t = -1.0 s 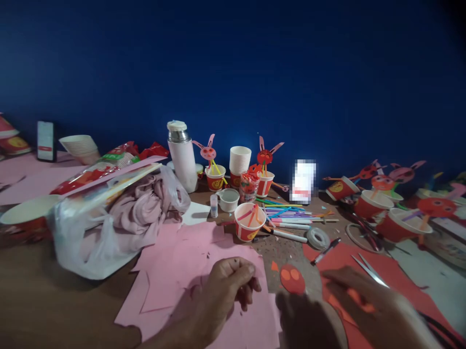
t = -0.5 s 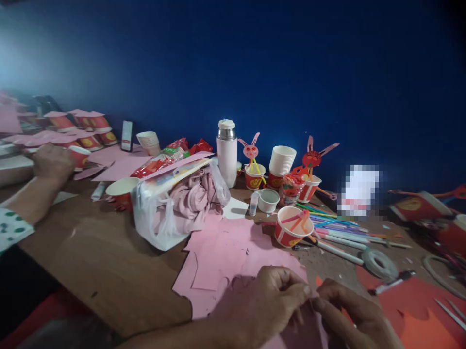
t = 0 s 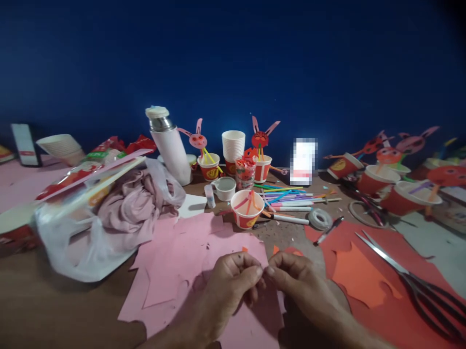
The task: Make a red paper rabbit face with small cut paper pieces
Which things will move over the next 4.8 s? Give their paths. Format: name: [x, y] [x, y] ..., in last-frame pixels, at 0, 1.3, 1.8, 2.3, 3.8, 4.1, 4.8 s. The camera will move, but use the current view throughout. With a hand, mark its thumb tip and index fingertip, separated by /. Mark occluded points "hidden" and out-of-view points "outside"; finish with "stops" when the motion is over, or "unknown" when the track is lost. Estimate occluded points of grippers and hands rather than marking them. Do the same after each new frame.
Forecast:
right hand: [263, 265]/[273, 284] [359, 221]/[356, 230] [342, 229]/[336, 232] [333, 244]/[326, 246] [291, 257]/[296, 271] [287, 261]/[287, 272] unknown

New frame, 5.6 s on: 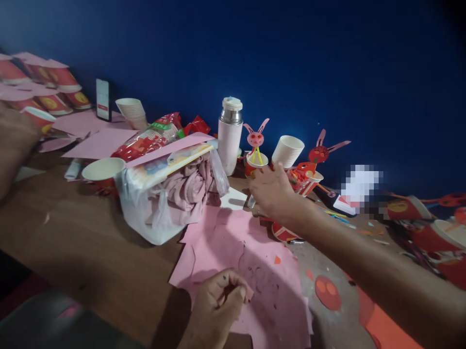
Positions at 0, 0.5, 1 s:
small white glue stick: [252, 201] [275, 254] outside
left hand: [247, 289]/[245, 300] [230, 284]/[236, 298] outside

